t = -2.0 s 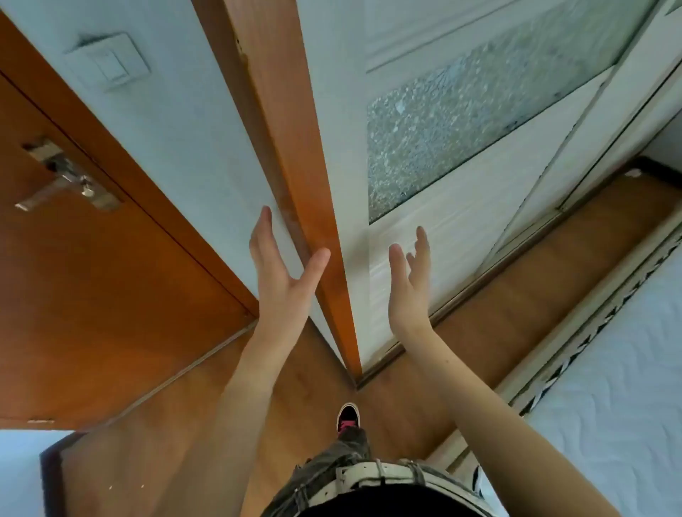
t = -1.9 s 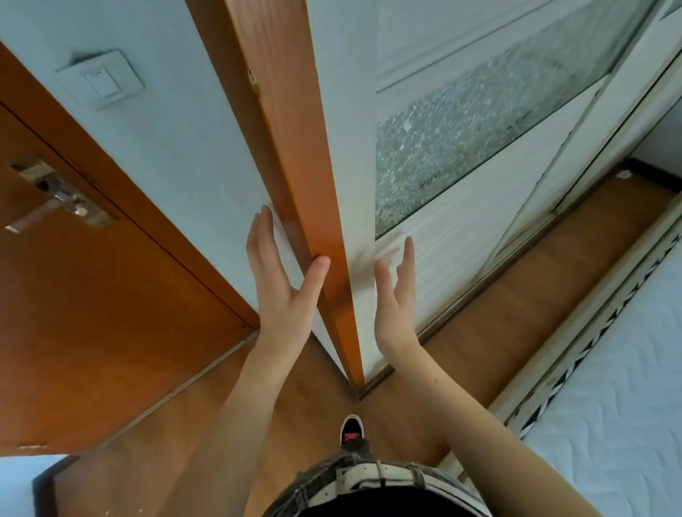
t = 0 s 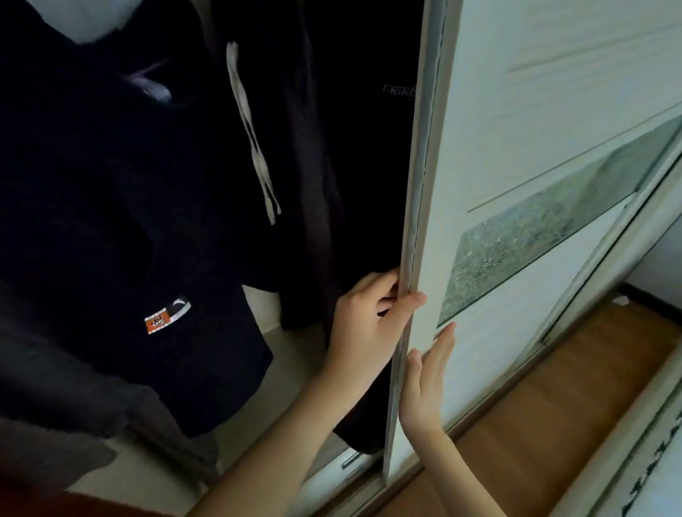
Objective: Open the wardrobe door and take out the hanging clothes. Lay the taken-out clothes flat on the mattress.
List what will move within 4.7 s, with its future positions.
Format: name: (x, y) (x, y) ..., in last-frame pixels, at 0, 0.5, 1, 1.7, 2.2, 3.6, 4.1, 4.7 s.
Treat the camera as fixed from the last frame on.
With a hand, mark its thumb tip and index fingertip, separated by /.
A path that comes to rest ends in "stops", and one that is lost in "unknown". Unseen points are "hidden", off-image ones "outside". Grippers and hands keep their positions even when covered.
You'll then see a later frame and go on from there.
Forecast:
white sliding wardrobe door: (527, 245) (589, 216) (617, 194) (614, 184) stops
black trousers on purple hanger: (288, 181) (288, 181) (288, 181) (288, 181) (287, 133) (314, 456) outside outside
black Li-Ning shirt on blue hanger: (368, 171) (368, 171) (368, 171) (368, 171) (412, 155) (421, 453) outside outside
right hand: (416, 350)/(448, 326) (492, 298)/(514, 282) (539, 270)/(557, 255) outside outside (435, 393)/(428, 419) outside unknown

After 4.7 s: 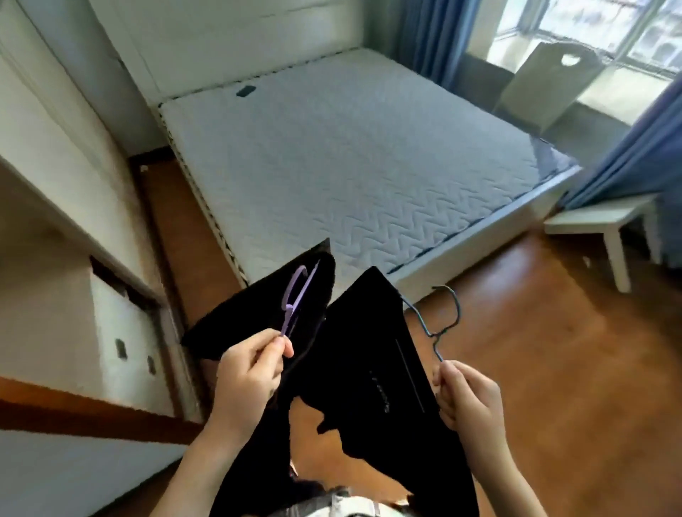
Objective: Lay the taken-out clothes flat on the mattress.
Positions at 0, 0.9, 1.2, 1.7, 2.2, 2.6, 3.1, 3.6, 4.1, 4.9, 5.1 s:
black trousers on purple hanger: (261, 426) (499, 268) (555, 222) (599, 155) (580, 105) (540, 77) (476, 121) (434, 158) (430, 167) (482, 143) (482, 143)
black Li-Ning shirt on blue hanger: (378, 400) (661, 313) outside outside (665, 109) (607, 70) (548, 90) (498, 134) (493, 144) (590, 71) (637, 94)
left hand: (279, 338)/(289, 360) (586, 196)/(582, 210) (651, 137)/(649, 149) (666, 65)/(665, 76) (624, 17)/(629, 22) outside/(562, 2) (477, 58)/(477, 65) (433, 110)/(435, 114) (430, 118)/(429, 123) (559, 68)/(560, 67) (589, 88)/(587, 88)
right hand: (443, 367)/(439, 396) outside outside outside outside (640, 20)/(644, 15) (525, 61)/(528, 59) (462, 113)/(460, 118) (453, 124)/(454, 130) (610, 51)/(607, 52) (658, 55)/(659, 55)

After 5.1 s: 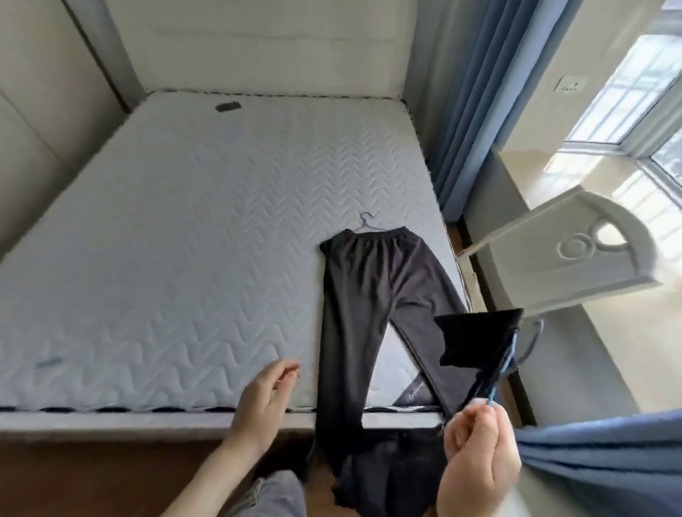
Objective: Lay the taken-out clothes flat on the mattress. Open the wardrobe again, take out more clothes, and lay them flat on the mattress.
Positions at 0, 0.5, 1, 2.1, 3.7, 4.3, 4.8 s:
black Li-Ning shirt on blue hanger: (426, 448) outside (185, 419) (247, 304) (220, 290) (220, 290) hidden
left hand: (296, 372)/(307, 368) (105, 490)/(124, 468) (62, 353)/(83, 348) (177, 292)/(177, 283) (151, 267)/(156, 264) outside outside
right hand: (484, 407)/(461, 416) (345, 473)/(319, 491) (212, 330)/(190, 332) (253, 233)/(246, 236) (204, 230)/(202, 231) (22, 361)/(8, 377) outside

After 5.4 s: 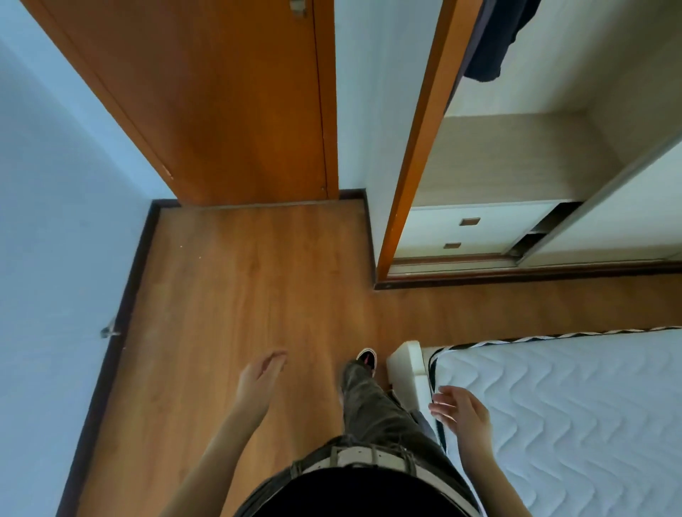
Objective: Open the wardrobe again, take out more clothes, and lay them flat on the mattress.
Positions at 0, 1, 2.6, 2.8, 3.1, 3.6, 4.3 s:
gray-brown T-shirt on blue hanger: (471, 48) (471, 48) outside outside outside (514, 61) outside
navy shorts on purple hanger: (499, 37) (499, 37) outside outside outside (635, 141) outside
left hand: (282, 355)/(293, 354) (406, 187)/(411, 194) outside outside outside outside outside
right hand: (452, 396)/(439, 395) (519, 237)/(506, 237) outside outside outside outside outside

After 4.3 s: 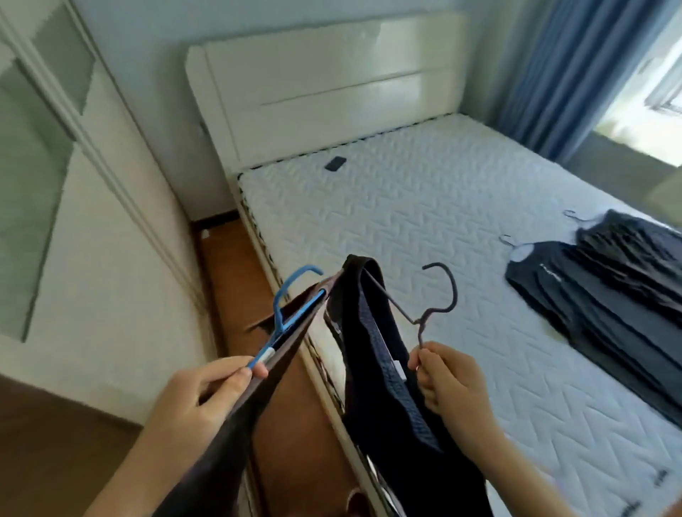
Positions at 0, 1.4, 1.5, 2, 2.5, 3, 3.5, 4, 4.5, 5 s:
gray-brown T-shirt on blue hanger: (234, 426) outside outside outside (657, 449) (522, 364) (471, 346) (470, 345) (465, 306) (465, 306)
navy shorts on purple hanger: (405, 426) outside outside outside outside (588, 431) (548, 386) (544, 384) (604, 440) (480, 451)

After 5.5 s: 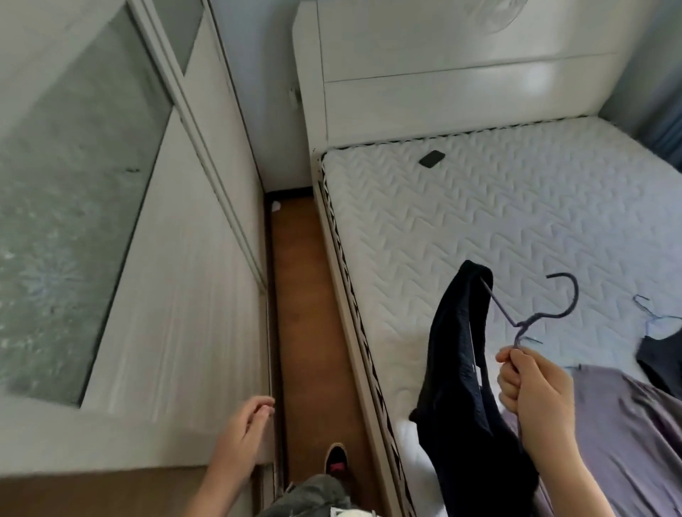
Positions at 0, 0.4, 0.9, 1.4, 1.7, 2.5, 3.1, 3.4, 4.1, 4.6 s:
navy shorts on purple hanger: (469, 410) (418, 283) (409, 189) (415, 208) (378, 241) (417, 304) (424, 343) (439, 319) (440, 305) (449, 286)
left hand: (268, 409)/(281, 408) (284, 244)/(295, 245) (300, 137)/(309, 138) (383, 124)/(385, 128) (410, 135)/(411, 138) (450, 211)/(456, 215) (450, 230)/(460, 229) (449, 229)/(459, 229) (449, 230)/(458, 230) (460, 218)/(462, 223)
right hand: (512, 355)/(499, 365) (447, 230)/(436, 231) (442, 141)/(433, 138) (442, 152)/(430, 145) (402, 159)/(394, 149) (474, 241)/(471, 231) (470, 269)/(463, 267) (494, 258)/(488, 254) (526, 257)/(523, 267) (516, 237)/(506, 235)

